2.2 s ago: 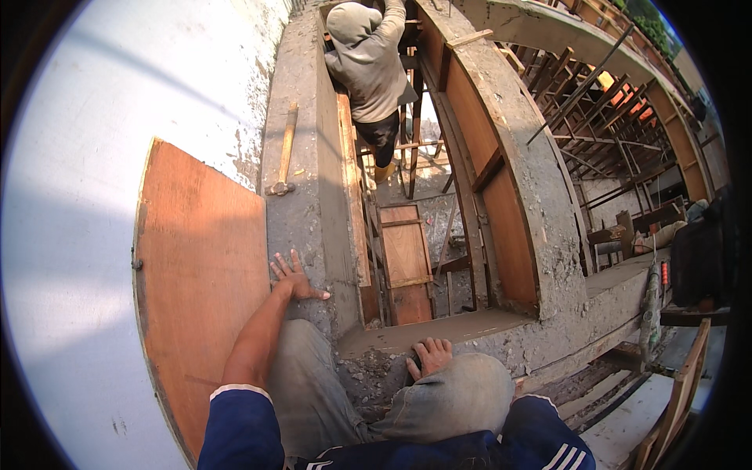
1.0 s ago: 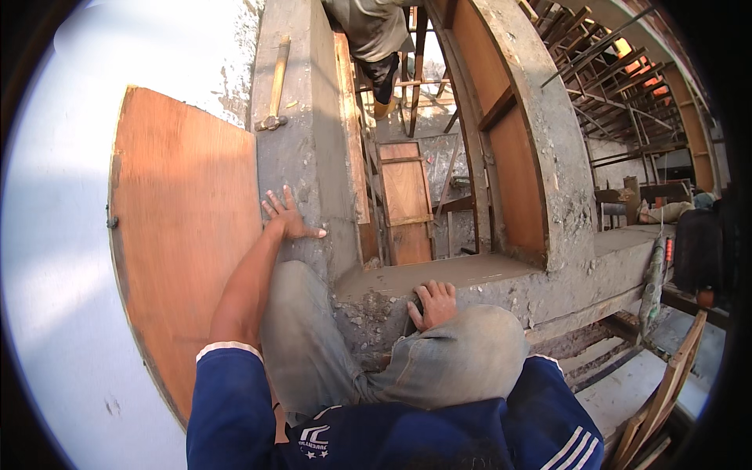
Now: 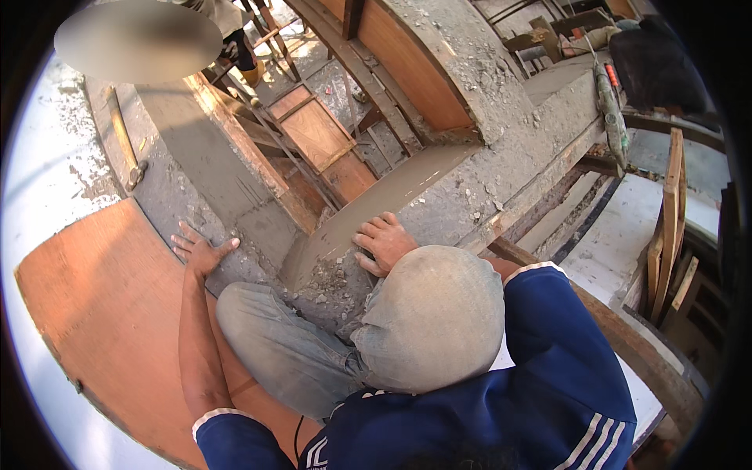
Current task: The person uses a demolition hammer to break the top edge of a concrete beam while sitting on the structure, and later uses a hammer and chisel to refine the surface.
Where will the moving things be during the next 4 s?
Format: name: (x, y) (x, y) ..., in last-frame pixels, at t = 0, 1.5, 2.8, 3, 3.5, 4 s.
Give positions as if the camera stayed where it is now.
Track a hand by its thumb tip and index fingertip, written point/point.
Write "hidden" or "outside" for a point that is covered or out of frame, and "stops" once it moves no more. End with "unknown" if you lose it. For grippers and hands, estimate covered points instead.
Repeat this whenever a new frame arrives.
left hand: (237, 240)/(179, 223) (233, 246)/(176, 228) (266, 127)/(239, 107) (419, 83)/(408, 40) (450, 106)/(453, 53) (445, 110)/(446, 58)
right hand: (360, 255)/(356, 237) (430, 220)/(429, 188) (522, 153)/(542, 141) (522, 155)/(542, 142) unknown

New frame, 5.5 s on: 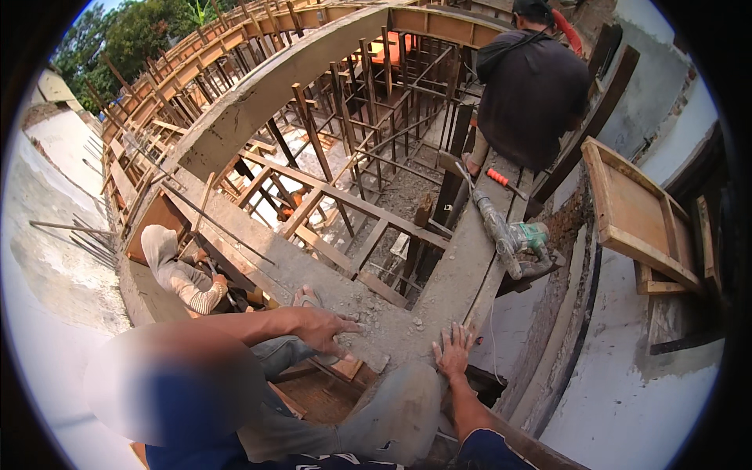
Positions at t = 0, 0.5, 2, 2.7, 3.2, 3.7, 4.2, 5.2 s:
green and grey demolition hammer: (515, 241) (515, 241) (487, 323) (480, 340) (467, 331) (503, 309) (520, 299) (525, 288)
grey power cord: (493, 335) (493, 335) (493, 335) (493, 335) (493, 335) (493, 335) (493, 335) (478, 294)
left hand: (346, 362)/(357, 327) (304, 415)/(319, 385) (353, 386)/(366, 351) (483, 279)/(464, 302) (451, 278)/(443, 286) (450, 304)/(433, 307) (425, 310)/(405, 294) (446, 250)/(451, 258)
right hand: (432, 345)/(444, 328) (498, 307)/(504, 295) (494, 359)/(511, 321) (474, 371)/(493, 335) (486, 345)/(492, 318) (522, 312)/(525, 305) (546, 300)/(548, 291) (563, 280)/(564, 284)

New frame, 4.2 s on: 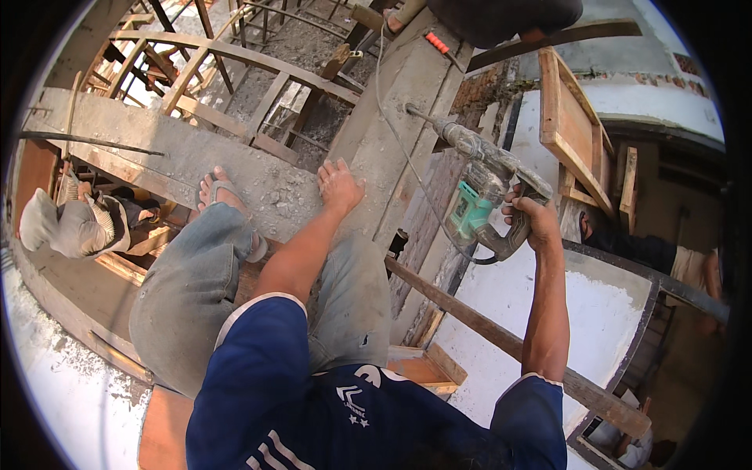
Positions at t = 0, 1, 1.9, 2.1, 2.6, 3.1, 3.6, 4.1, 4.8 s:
green and grey demolition hammer: (488, 188) (489, 174) (486, 176) (486, 176) (484, 171) stops
grey power cord: (408, 159) (412, 156) (393, 163) stops
left hand: (362, 177)/(338, 158) (396, 114)/(400, 123) (387, 139)/(389, 148) stops
right hand: (517, 199)/(516, 188) (533, 184)/(531, 186) (532, 186)/(529, 185) (531, 184)/(529, 184) (528, 181)/(526, 182) (529, 176)/(527, 177) (528, 175)/(525, 176) (525, 174)/(523, 175) (525, 179)/(519, 174)

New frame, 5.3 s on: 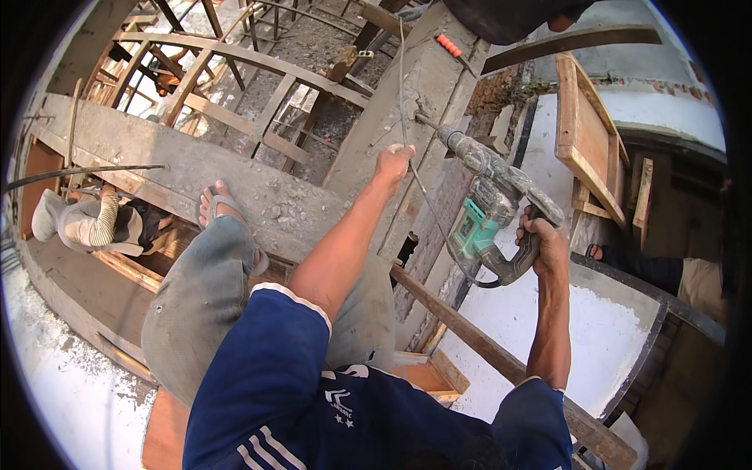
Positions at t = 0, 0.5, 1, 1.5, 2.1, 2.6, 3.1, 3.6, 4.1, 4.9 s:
green and grey demolition hammer: (493, 202) (517, 186) (500, 228) (522, 281) (520, 371) (456, 333) (460, 324) (437, 319) (440, 306) (433, 301)
grey power cord: (412, 168) (428, 169) (388, 188) (437, 213) (445, 263) (417, 269) (421, 288) (409, 194) stops
left hand: (412, 146)/(412, 154) (428, 153)/(423, 166) (389, 160)/(381, 169) (446, 216)/(439, 228) (443, 376)/(465, 366) (413, 345)/(406, 336) (419, 358)/(414, 350) stops
right hand: (531, 223)/(528, 210) (561, 203)/(555, 188) (536, 273)/(537, 253) (553, 363)/(564, 321) (536, 443)/(554, 402) (491, 352)/(493, 334) (498, 363)/(498, 343) (452, 376)/(459, 359) (462, 368)/(466, 355) (454, 363)/(459, 349)

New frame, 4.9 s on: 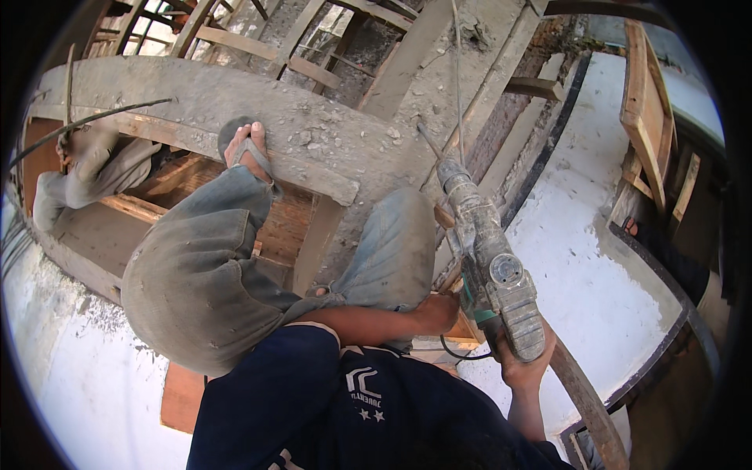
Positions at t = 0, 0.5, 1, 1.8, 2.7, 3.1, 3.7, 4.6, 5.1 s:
green and grey demolition hammer: (488, 258) (473, 257) (505, 248) (523, 235) (529, 228) (527, 222) (525, 231) (547, 268) (533, 247)
grey power cord: (461, 129) (445, 118) (460, 228) (456, 225) (452, 219) (450, 217) (451, 210) (467, 192) (439, 71)
left hand: (447, 311)/(448, 301) (456, 295)/(455, 285) (455, 294)/(453, 284) (459, 287)/(454, 277) (466, 277)/(463, 274) (468, 271)/(470, 270) (467, 267)/(468, 268) (418, 168)/(427, 172) (431, 37)/(429, 43)
right hand: (500, 334)/(508, 319) (484, 336)/(492, 323) (531, 311)/(532, 304) (572, 272)/(572, 265) (573, 268)/(575, 260) (571, 264)/(573, 240) (575, 286)/(577, 262) (567, 335)/(571, 323) (557, 294)/(557, 284)

